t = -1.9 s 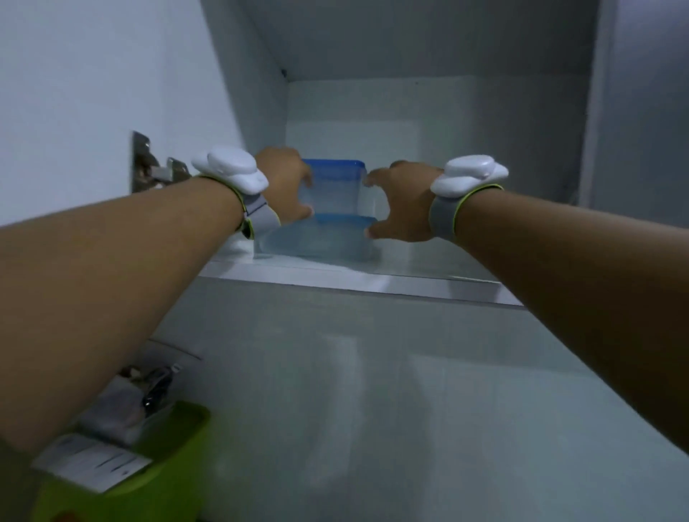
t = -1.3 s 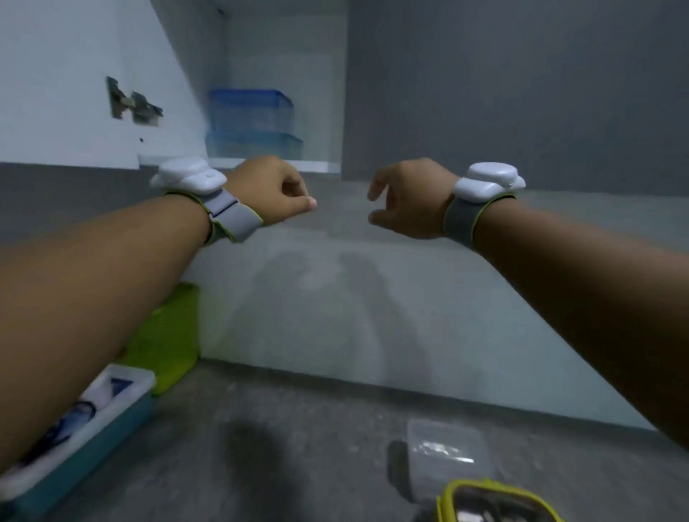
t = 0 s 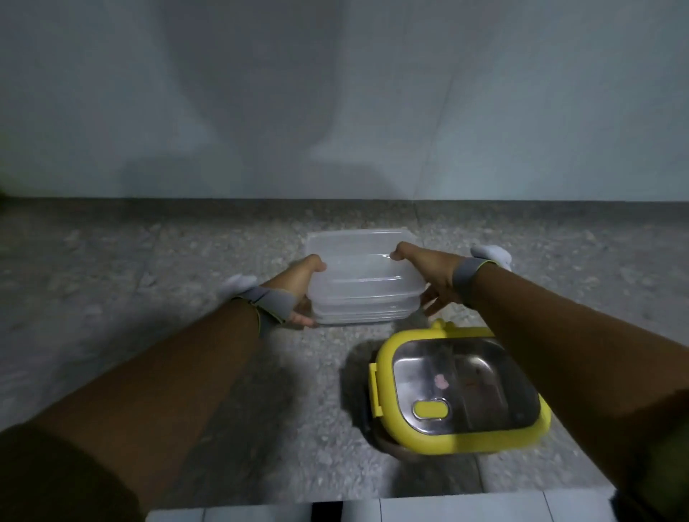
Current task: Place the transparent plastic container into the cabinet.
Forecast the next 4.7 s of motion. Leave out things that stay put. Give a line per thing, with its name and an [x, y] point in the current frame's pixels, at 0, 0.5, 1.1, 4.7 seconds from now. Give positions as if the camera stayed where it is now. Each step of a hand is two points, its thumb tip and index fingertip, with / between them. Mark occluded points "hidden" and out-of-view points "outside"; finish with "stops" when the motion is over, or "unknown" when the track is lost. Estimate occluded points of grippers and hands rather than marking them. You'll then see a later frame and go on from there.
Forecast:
transparent plastic container: [364, 277] outside hidden hidden
left hand: [327, 265]/[324, 279] [55, 377]/[125, 356] unknown
right hand: [389, 255]/[395, 280] [310, 273]/[330, 291] unknown

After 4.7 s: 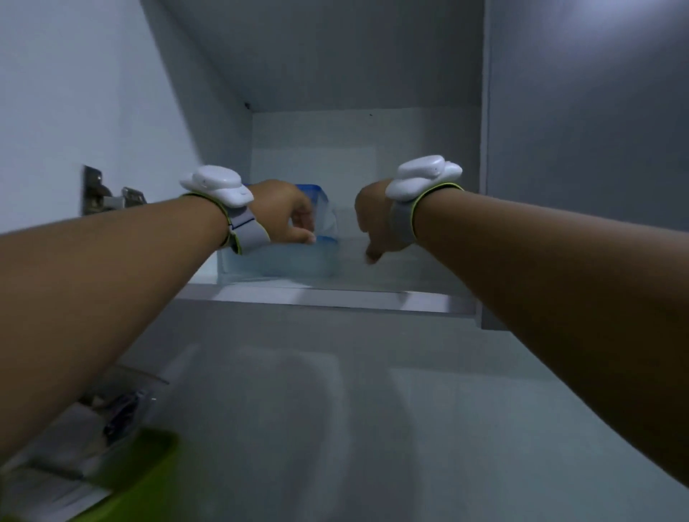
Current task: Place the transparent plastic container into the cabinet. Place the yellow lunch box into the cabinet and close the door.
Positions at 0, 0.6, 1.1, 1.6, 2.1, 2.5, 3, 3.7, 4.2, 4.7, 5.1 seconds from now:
yellow and brown lunch box stack: hidden hidden outside outside outside hidden hidden [246, 173] [257, 202] [236, 199] [234, 204]
left hand: [313, 238]/[306, 233] [545, 393]/[509, 420] outside outside outside unknown
right hand: [361, 268]/[380, 232] [687, 461]/[687, 431] outside outside outside unknown

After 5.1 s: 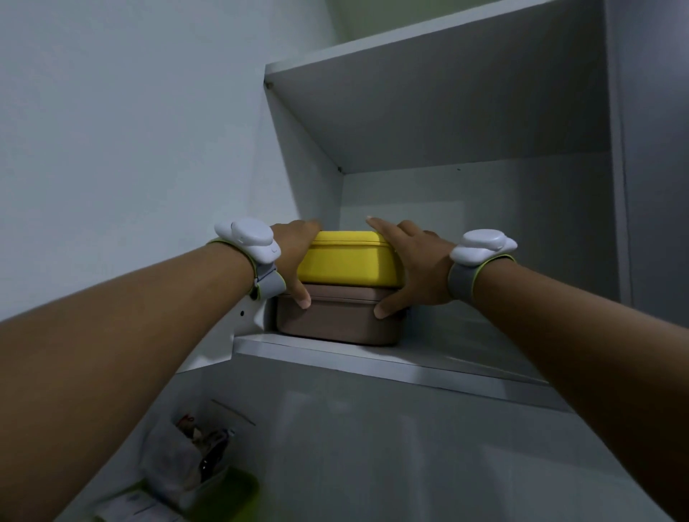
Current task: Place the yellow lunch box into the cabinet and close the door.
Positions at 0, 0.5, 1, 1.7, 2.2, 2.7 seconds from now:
yellow and brown lunch box stack: [344, 285] [301, 297] [301, 297] [301, 297] hidden hidden
grey cabinet door with white inside: [118, 135] [118, 135] [76, 55] [249, 16] [377, 125] [354, 150]
left hand: [310, 308]/[314, 241] [258, 323]/[251, 198] unknown
right hand: [376, 315]/[369, 218] [402, 310]/[402, 209] unknown

